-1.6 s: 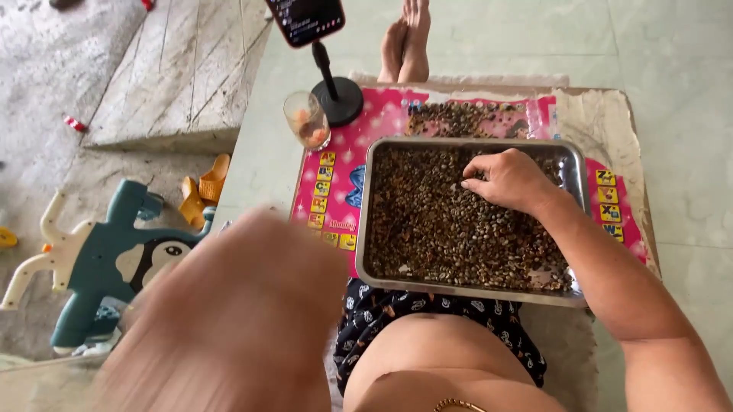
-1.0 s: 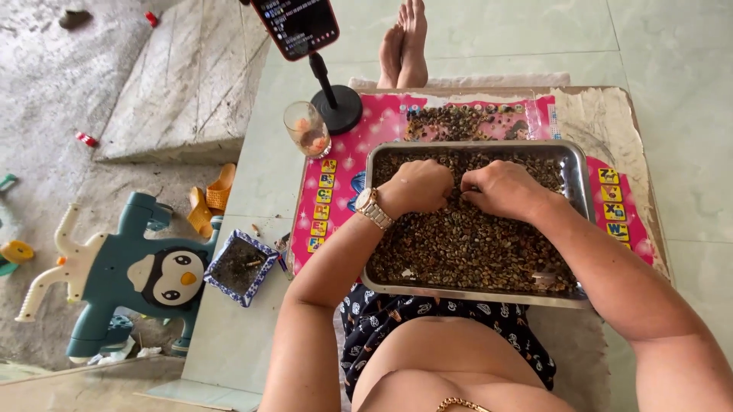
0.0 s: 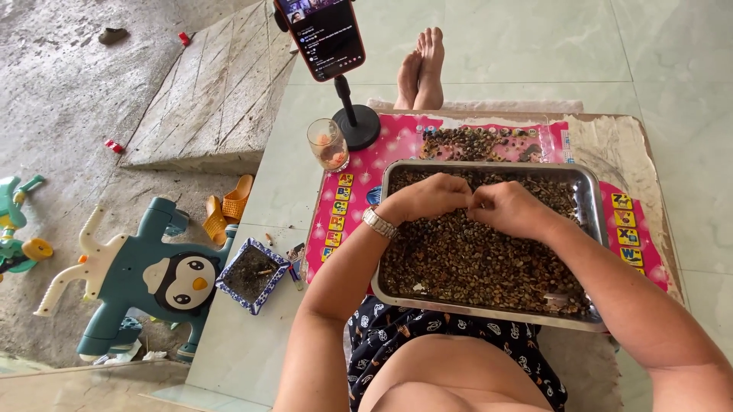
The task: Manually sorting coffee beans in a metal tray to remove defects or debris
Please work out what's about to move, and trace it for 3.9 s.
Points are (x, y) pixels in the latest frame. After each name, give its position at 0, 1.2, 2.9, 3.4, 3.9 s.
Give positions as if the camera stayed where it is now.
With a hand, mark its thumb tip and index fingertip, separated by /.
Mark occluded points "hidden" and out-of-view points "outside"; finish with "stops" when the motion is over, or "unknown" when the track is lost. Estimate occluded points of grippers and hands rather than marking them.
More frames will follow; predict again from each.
left hand: (468, 200)/(466, 209) (457, 194)/(459, 201) (452, 164)/(452, 164) (456, 180)/(454, 175) (452, 209)/(448, 194)
right hand: (472, 216)/(477, 215) (485, 205)/(487, 220) unknown

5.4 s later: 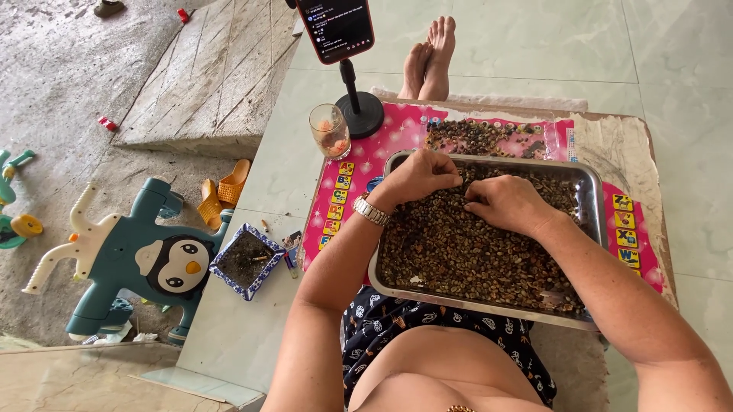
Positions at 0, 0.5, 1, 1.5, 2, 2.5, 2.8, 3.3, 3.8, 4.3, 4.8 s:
left hand: (457, 183)/(456, 180) (458, 199)/(458, 194) (461, 217)/(444, 210) (462, 187)/(459, 187) (455, 169)/(448, 179) (456, 234)/(459, 220) (449, 216)/(442, 213) (456, 213)/(451, 214) (462, 194)/(458, 195) (455, 207)/(447, 208) (455, 229)/(451, 223)
right hand: (471, 206)/(473, 197) (477, 191)/(482, 196) (499, 190)/(493, 188) (466, 216)/(468, 205) (470, 204)/(477, 204) (482, 213)/(488, 212) (479, 205)/(488, 207) (473, 220)/(478, 213) (476, 195)/(480, 201) (480, 192)/(486, 201) (508, 165)/(499, 170)

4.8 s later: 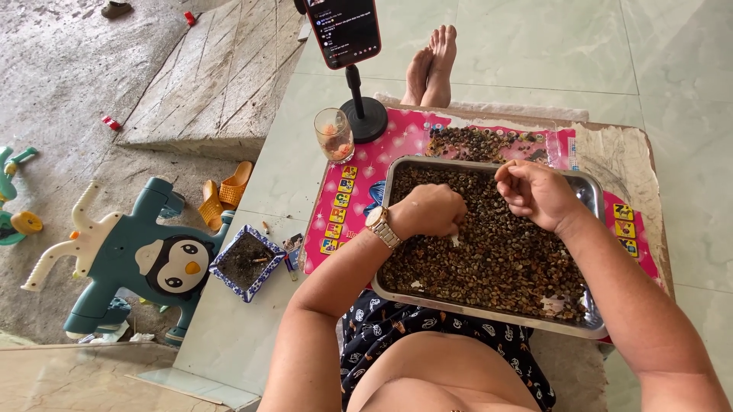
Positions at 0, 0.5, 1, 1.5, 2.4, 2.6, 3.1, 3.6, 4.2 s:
left hand: (456, 233)/(453, 227) (466, 181)/(466, 186) (465, 199)/(461, 202) (455, 224)/(452, 218) (466, 198)/(465, 199) (456, 218)/(457, 215) (453, 212)/(449, 212) (449, 210)/(438, 216) (451, 213)/(440, 218)
right hand: (511, 170)/(501, 176) (470, 229)/(471, 229) (465, 238)/(467, 237) (486, 200)/(485, 209) (484, 193)/(489, 210) (462, 240)/(465, 233) (467, 235)/(469, 232) (468, 234)/(473, 230) (470, 238)/(477, 237)

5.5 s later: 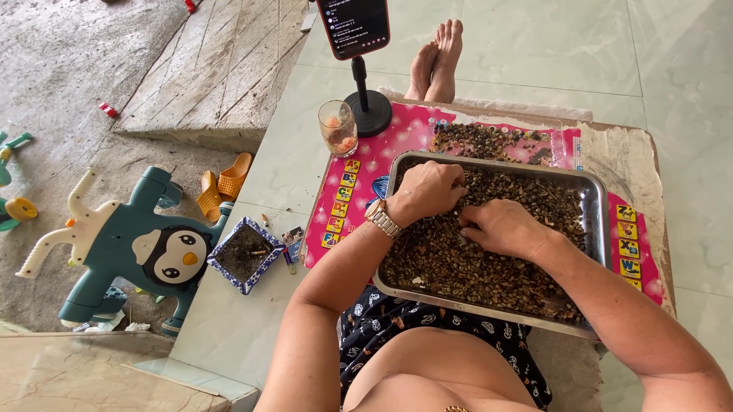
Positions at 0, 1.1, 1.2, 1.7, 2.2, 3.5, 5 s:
left hand: (460, 189)/(453, 188) (468, 184)/(464, 184) (466, 173)/(464, 176) (457, 197)/(455, 195) (457, 197)/(447, 199) (455, 199)/(446, 199) (461, 191)/(458, 191)
right hand: (467, 233)/(470, 227) (493, 190)/(488, 192) (506, 180)/(500, 182) (472, 211)/(472, 200) (472, 216)/(476, 212) (472, 193)/(492, 207) (467, 206)/(467, 205)

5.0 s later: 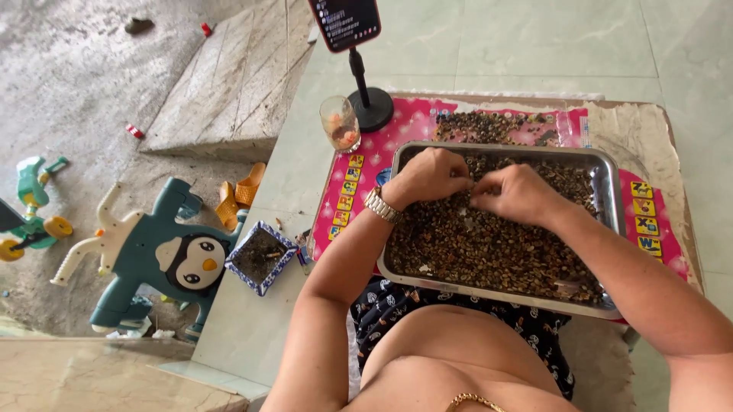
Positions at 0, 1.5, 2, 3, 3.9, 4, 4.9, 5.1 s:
left hand: (467, 184)/(464, 184) (467, 203)/(462, 204) (470, 171)/(470, 178) (475, 173)/(449, 182) (453, 254)/(456, 238) (465, 239)/(470, 234) (480, 300)/(484, 269) (483, 259)/(486, 240)
right hand: (475, 198)/(475, 197) (484, 194)/(487, 199) (488, 178)/(487, 191) (486, 167)/(490, 175) (528, 231)/(544, 219) (516, 235)/(519, 213) (516, 267)/(504, 260) (510, 227)/(499, 221)

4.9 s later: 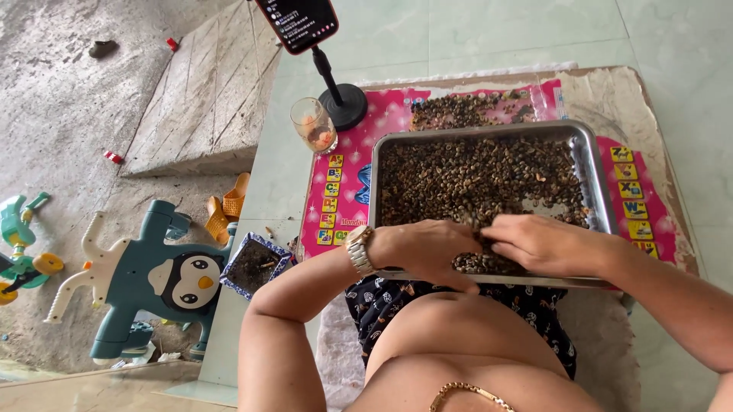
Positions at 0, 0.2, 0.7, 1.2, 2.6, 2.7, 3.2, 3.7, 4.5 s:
left hand: (465, 287)/(469, 254) (465, 245)/(468, 224) (448, 187)/(444, 182) (447, 148)/(430, 117) (447, 186)/(444, 176) (445, 186)/(444, 178) (432, 129)/(436, 141) (441, 182)/(440, 176) (444, 172)/(444, 167)
right hand: (501, 249)/(489, 242) (492, 209)/(481, 203) (468, 184)/(468, 182) (465, 166)/(461, 166) (465, 185)/(471, 184) (463, 183)/(473, 185) (466, 131)/(478, 153) (454, 170)/(470, 176) (462, 176)/(469, 178)

